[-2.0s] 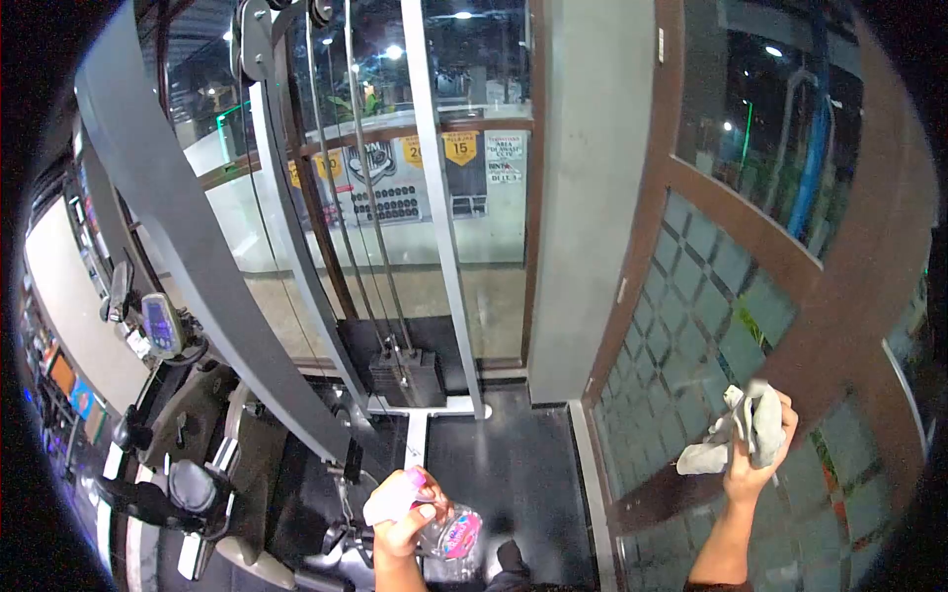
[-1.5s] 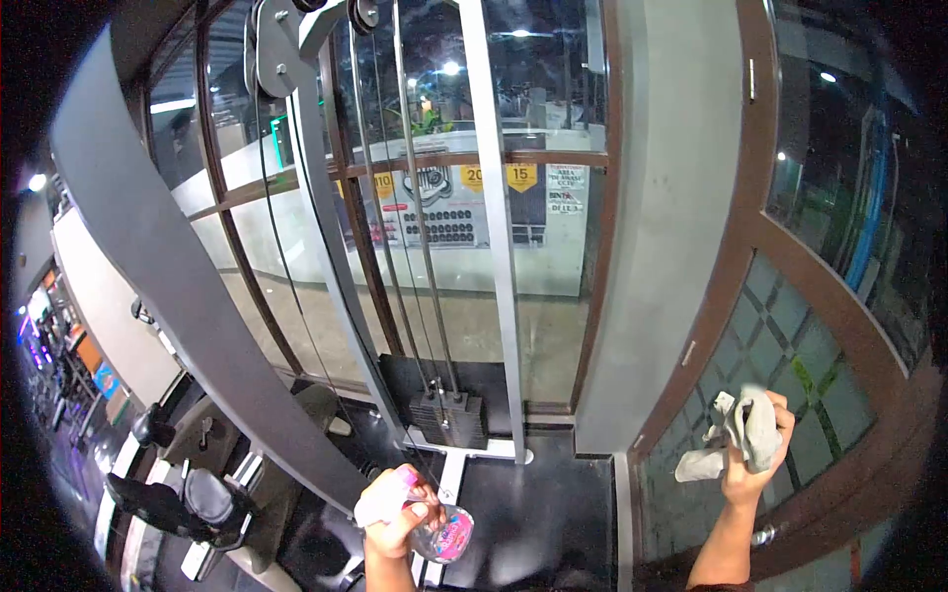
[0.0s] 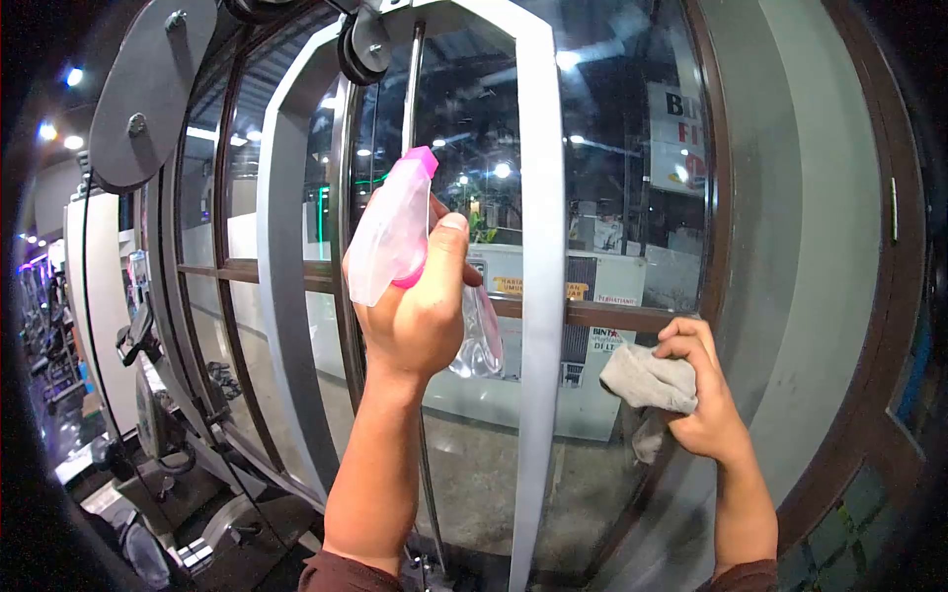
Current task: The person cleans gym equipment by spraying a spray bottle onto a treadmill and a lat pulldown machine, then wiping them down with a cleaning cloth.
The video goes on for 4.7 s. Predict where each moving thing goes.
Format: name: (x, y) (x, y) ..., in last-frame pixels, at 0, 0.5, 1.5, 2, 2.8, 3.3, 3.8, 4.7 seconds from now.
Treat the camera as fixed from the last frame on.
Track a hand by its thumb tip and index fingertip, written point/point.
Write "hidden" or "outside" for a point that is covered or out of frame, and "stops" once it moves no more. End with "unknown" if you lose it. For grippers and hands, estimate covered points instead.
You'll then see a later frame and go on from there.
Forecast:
clear spray bottle with pink nozzle: (432, 274) (358, 390) (323, 403) (365, 414) (349, 401) (359, 404) (360, 410) (377, 417)
grey cleaning cloth: (649, 386) (598, 80) (557, 226) (505, 38) (490, 117) (516, 73) (550, 180) (541, 244)
left hand: (452, 218)/(451, 212) (380, 382)/(382, 359) (309, 395)/(316, 378) (366, 406)/(372, 394) (343, 394)/(356, 383) (354, 397)/(360, 380) (349, 400)/(353, 386) (367, 409)/(374, 397)
right hand: (660, 400)/(659, 356) (614, 85)/(601, 43) (553, 271)/(558, 216) (529, 54)/(513, 18) (503, 123)/(490, 110) (496, 70)/(510, 58) (555, 190)/(547, 160) (535, 248)/(539, 228)

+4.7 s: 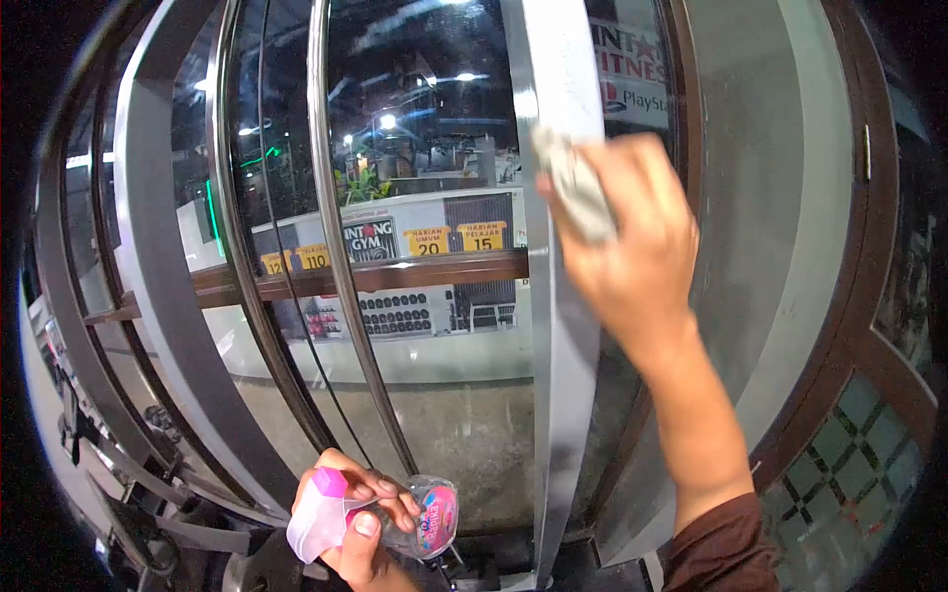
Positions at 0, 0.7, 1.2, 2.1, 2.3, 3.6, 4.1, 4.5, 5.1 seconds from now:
clear spray bottle with pink nozzle: (378, 517) (413, 522) (491, 529) (508, 562) (514, 565) outside outside outside outside
grey cleaning cloth: (575, 182) (581, 121) (584, 80) (564, 214) (559, 223) (554, 522) (616, 282) (577, 426) (582, 325)
left hand: (360, 515)/(355, 483) (420, 515)/(406, 484) (524, 516)/(519, 510) (531, 548)/(526, 543) (533, 549)/(528, 544) outside outside outside outside
right hand: (561, 189)/(572, 156) outside (568, 95)/(586, 54) (567, 231)/(552, 183) (563, 251)/(549, 217) (568, 545)/(559, 540) (621, 292)/(609, 273) (578, 469)/(564, 458) (596, 366)/(586, 355)

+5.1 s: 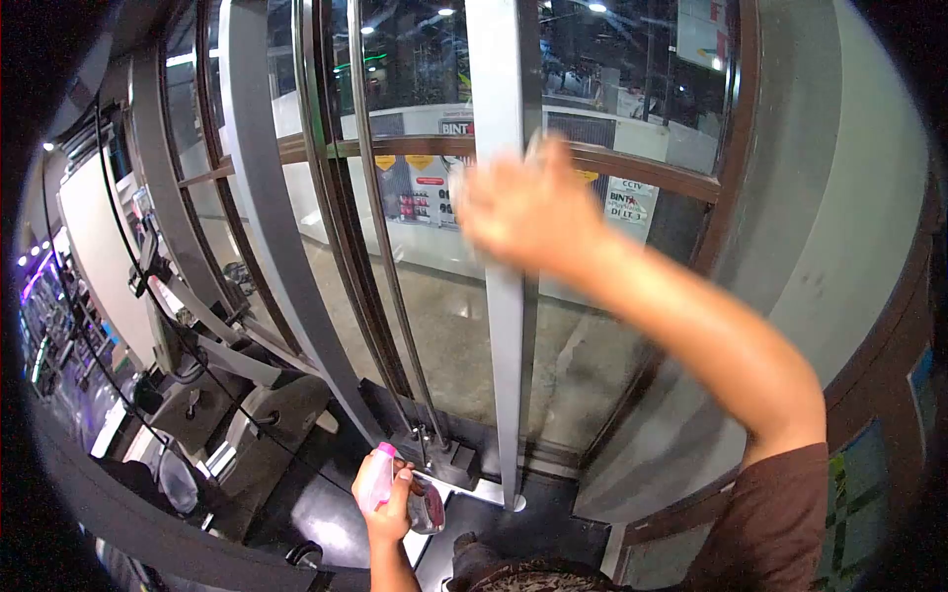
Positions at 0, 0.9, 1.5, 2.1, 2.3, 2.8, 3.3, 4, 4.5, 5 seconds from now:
clear spray bottle with pink nozzle: (400, 493) (395, 495) (397, 453) (448, 447) (489, 443) (584, 372) (626, 139) (588, 114) (499, 366) (427, 377)
grey cleaning cloth: (481, 181) (498, 374) (514, 210) (539, 478) (559, 489) (592, 436) (572, 443) (564, 418) (544, 272) outside
left hand: (406, 470)/(400, 465) (400, 476)/(394, 469) (410, 435)/(404, 428) (464, 449)/(457, 427) (512, 441)/(492, 412) (594, 361)/(578, 342) (641, 122)/(628, 91) (606, 113)/(593, 71) (525, 360)/(526, 304) (489, 371)/(439, 343)
right hand: (489, 218)/(483, 207) (508, 402)/(499, 392) (525, 250)/(497, 212) (550, 451)/(544, 444) (560, 481)/(553, 474) (596, 435)/(589, 422) (576, 441)/(566, 426) (574, 414)/(573, 395) (531, 282)/(554, 254) outside

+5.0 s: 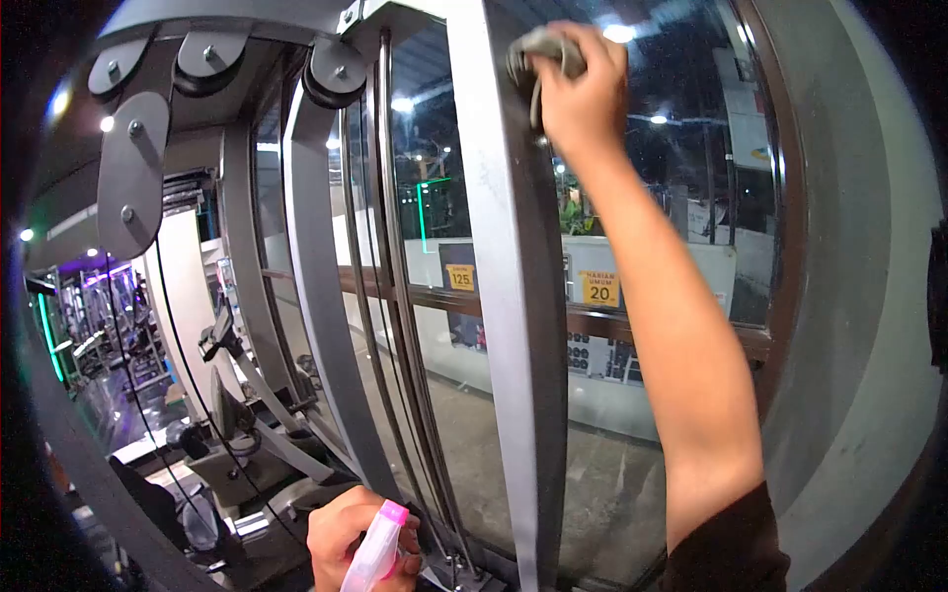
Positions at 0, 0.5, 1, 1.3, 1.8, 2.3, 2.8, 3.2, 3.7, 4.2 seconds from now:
clear spray bottle with pink nozzle: (379, 552) (384, 538) (352, 531) (340, 530) (332, 529) (321, 520) (320, 517) (314, 511) (310, 517) (314, 520)
grey cleaning cloth: (542, 62) (559, 323) (512, 21) (525, 104) (556, 369) (519, 96) (548, 323) (505, 49) (532, 370) (503, 82)
left hand: (428, 564)/(406, 524) (418, 544)/(393, 510) (385, 565)/(366, 513) (371, 545)/(358, 517) (357, 538)/(356, 520) (336, 533)/(340, 521) (335, 530)/(343, 515) (328, 524)/(330, 505) (328, 530)/(332, 514) (326, 532)/(326, 522)
right hand: (531, 55)/(555, 31) (537, 342)/(562, 314) (494, 29)/(515, 4) (507, 118)/(519, 85) (539, 371)/(549, 348) (495, 101)/(502, 83) (536, 324)/(537, 300) (469, 40)/(473, 24) (515, 370)/(522, 342) (475, 29)/(479, 8)

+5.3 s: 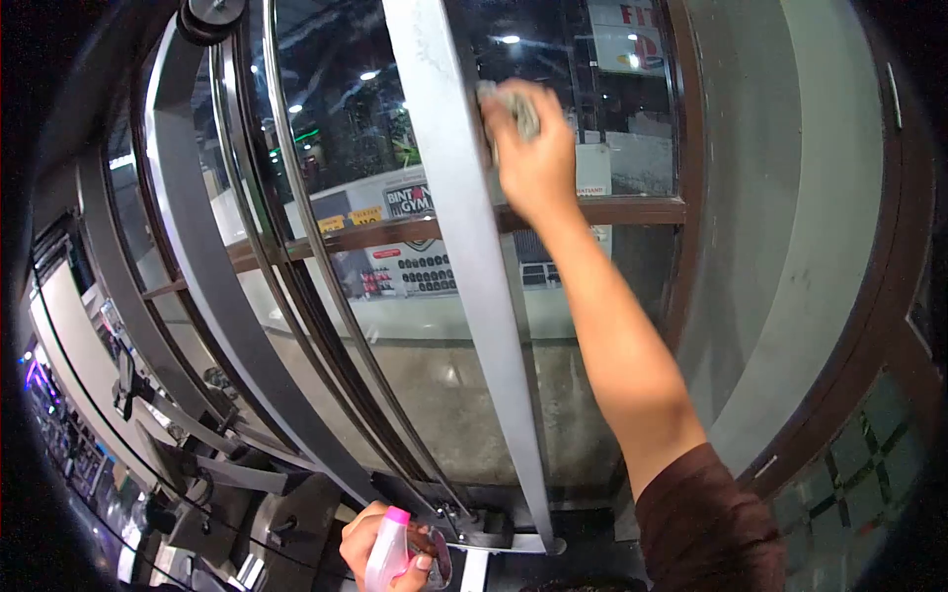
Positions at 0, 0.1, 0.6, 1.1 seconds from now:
clear spray bottle with pink nozzle: (403, 552) (427, 548) (573, 482) (591, 504)
grey cleaning cloth: (510, 112) (532, 217) (581, 475) (580, 432)
left hand: (430, 547)/(415, 532) (456, 545)/(441, 521) (588, 473)/(577, 456) (597, 495)/(587, 481)
right hand: (486, 107)/(497, 100) (511, 213)/(523, 206) (575, 471)/(576, 463) (575, 429)/(578, 416)

